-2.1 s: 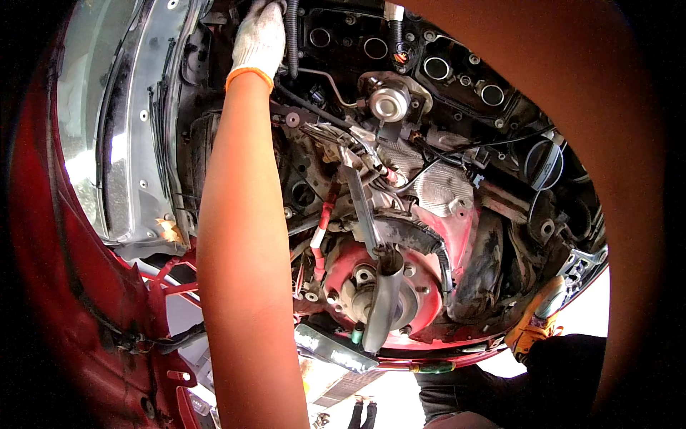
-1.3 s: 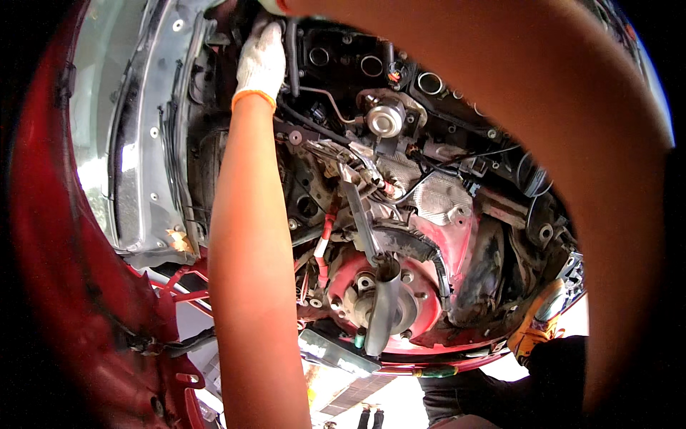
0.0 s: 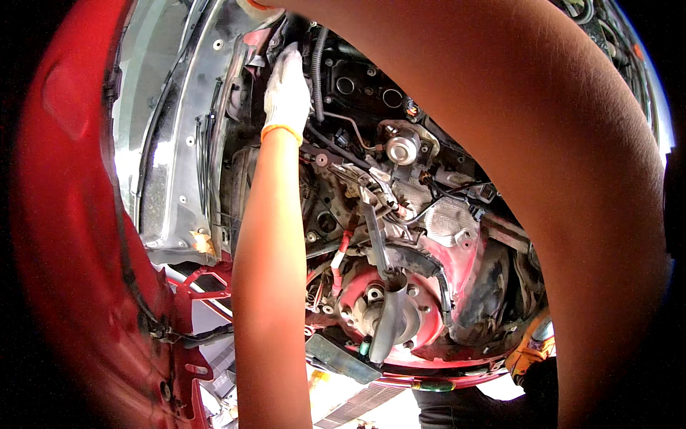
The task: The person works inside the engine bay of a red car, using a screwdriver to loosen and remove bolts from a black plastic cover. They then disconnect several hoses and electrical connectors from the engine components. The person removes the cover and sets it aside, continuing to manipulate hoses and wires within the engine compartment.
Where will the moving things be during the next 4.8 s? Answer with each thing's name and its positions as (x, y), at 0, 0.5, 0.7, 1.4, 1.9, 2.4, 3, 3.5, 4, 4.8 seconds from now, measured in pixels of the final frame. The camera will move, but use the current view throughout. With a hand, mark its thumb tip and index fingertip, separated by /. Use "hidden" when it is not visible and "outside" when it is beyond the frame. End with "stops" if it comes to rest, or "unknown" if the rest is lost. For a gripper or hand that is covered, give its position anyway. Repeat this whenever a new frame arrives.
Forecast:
black corrugated hose: (316, 70) (316, 70) (316, 70) (344, 85) (359, 82) (356, 82) (356, 83) (357, 82) (344, 107) (344, 106)
left hand: (294, 63)/(290, 51) (272, 71)/(273, 59) (271, 18)/(281, 11) (296, 79)/(293, 70) (311, 73)/(312, 71) (309, 77)/(310, 73) (315, 81)/(302, 76) (309, 84)/(304, 75) (319, 86)/(309, 76) (312, 90)/(300, 65)
right hand: outside outside (291, 4)/outside (365, 72)/(341, 66) (386, 79)/(358, 66) (375, 84)/(352, 69) (378, 84)/(352, 68) (370, 78)/(355, 66) (331, 80)/(320, 70) (330, 86)/(315, 73)

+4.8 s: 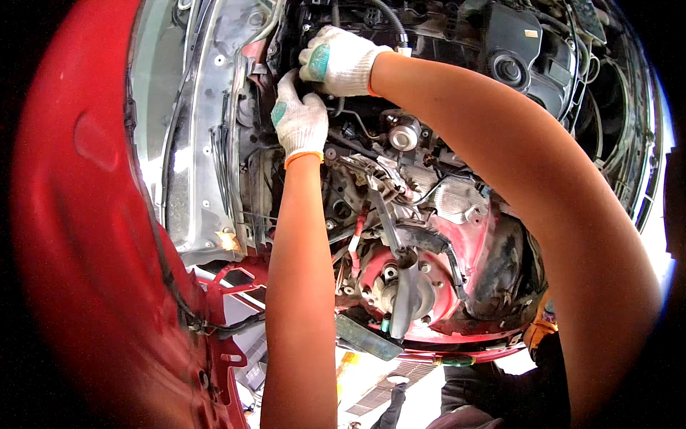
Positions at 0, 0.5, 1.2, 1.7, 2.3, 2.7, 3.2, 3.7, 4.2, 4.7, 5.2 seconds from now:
black corrugated hose: (340, 103) (339, 103) (335, 102) (339, 103) (335, 105) (333, 59) stops
left hand: (307, 93)/(292, 70) (306, 93)/(292, 72) (303, 91)/(291, 70) (303, 91)/(289, 70) (300, 93)/(288, 74) (298, 86)/(290, 72) (312, 92)/(288, 86) (328, 83)/(311, 80) (310, 87)/(291, 79) (319, 111)/(308, 97) (306, 106)/(309, 103)
right hand: (324, 86)/(307, 75) (320, 83)/(307, 73) (317, 81)/(305, 72) (320, 77)/(301, 69) (317, 84)/(304, 74) (367, 18)/(372, 13) (492, 14)/(493, 16) (502, 18)/(499, 18) (488, 12)/(488, 15) stops

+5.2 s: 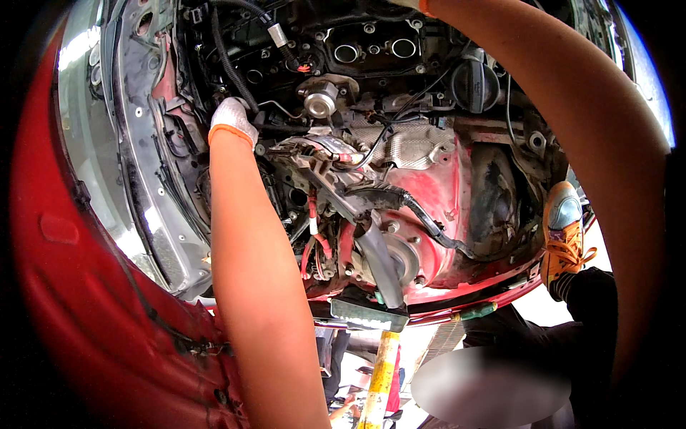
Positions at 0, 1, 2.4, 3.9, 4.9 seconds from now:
left hand: (248, 111)/(250, 108) (262, 129)/(254, 122) (267, 260)/(267, 246) (337, 310)/(336, 303) (338, 313)/(323, 303)
right hand: outside outside outside (558, 213)/(557, 209) (428, 283)/(413, 278)

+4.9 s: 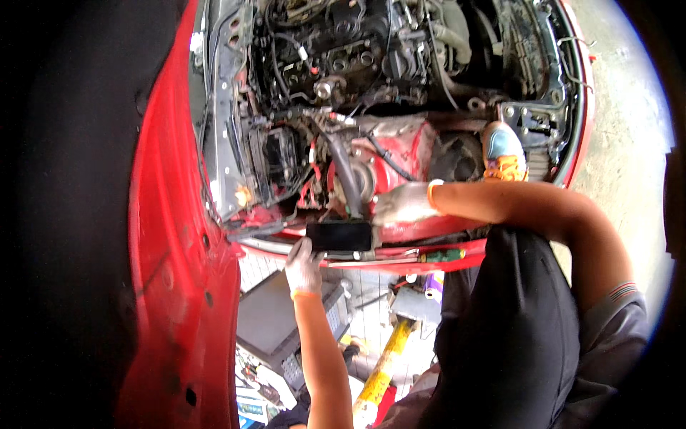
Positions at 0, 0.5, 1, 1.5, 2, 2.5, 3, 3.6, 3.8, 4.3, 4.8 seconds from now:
black smartphone: (340, 236) (371, 154) outside outside stops
green-handled ratchet wrench with extension: hidden hidden hidden hidden (355, 252) (324, 253) (285, 149) (263, 135) (272, 136) (255, 136) (239, 132)
left hand: (319, 246)/(309, 237) (313, 193)/(316, 184) (321, 248)/(323, 242) (320, 276)/(323, 273) (362, 264)/(347, 253) (324, 268)/(318, 262) (279, 155)/(278, 147) (250, 131)/(259, 124) (259, 131)/(269, 127) (258, 129)/(257, 127) (240, 126)/(238, 126)
right hand: (392, 221)/(380, 219) (390, 149)/(385, 150) outside outside (378, 109)/(372, 109) (379, 173)/(374, 173) (276, 127)/(294, 149) (267, 116)/(272, 123) (274, 118)/(281, 126) (259, 109)/(266, 126) (243, 112)/(243, 123)

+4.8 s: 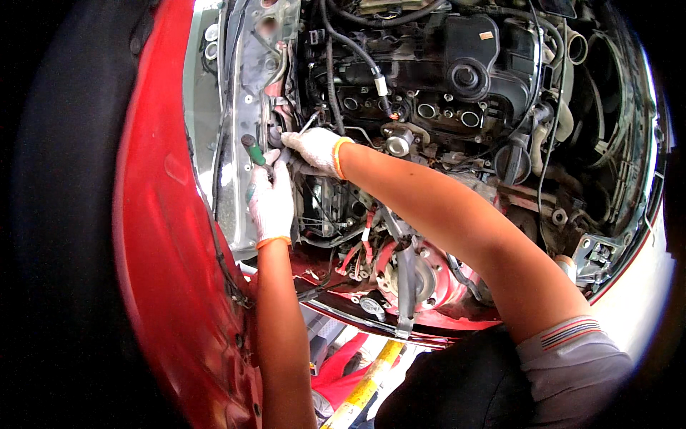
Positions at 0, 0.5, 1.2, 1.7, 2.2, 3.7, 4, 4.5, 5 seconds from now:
green-handled ratchet wrench with extension: (277, 166) (273, 161) (279, 157) (292, 155) (291, 145) (293, 130) (294, 132) (284, 144) (273, 144)
left hand: (279, 161)/(275, 154) (270, 147)/(280, 155) (275, 144)/(289, 147) (299, 140)/(298, 123) (289, 140)/(290, 134) (290, 128)/(292, 124) (283, 129)/(297, 129) (278, 128)/(283, 131) (249, 132)/(260, 125)
right hand: (283, 135)/(282, 150) (287, 134)/(293, 149) (288, 126)/(294, 142) (297, 117)/(299, 133) (434, 227)/(426, 222) (537, 278)/(539, 272) stops

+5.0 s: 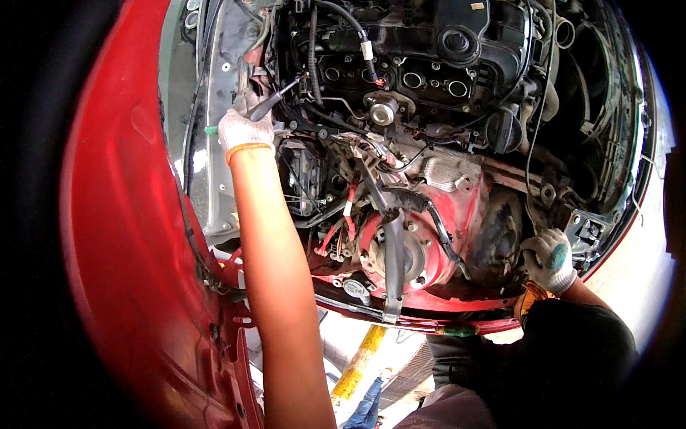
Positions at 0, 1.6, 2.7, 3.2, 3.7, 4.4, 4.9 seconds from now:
green-handled ratchet wrench with extension: (252, 116) (259, 107) (239, 73) (249, 50) (249, 57) (248, 57) (253, 54)
left hand: (228, 103)/(239, 96) (238, 74)/(246, 71) (209, 53)/(221, 46) (243, 8)/(244, 13) (241, 46)/(237, 40) (238, 48)/(244, 40) (239, 49)/(247, 38)
right hand: (529, 252)/(529, 247) (343, 110)/(344, 105) (353, 121)/(348, 115) (351, 118)/(345, 110) (351, 120)/(345, 113) (341, 118)/(341, 112) (343, 119)/(341, 113)

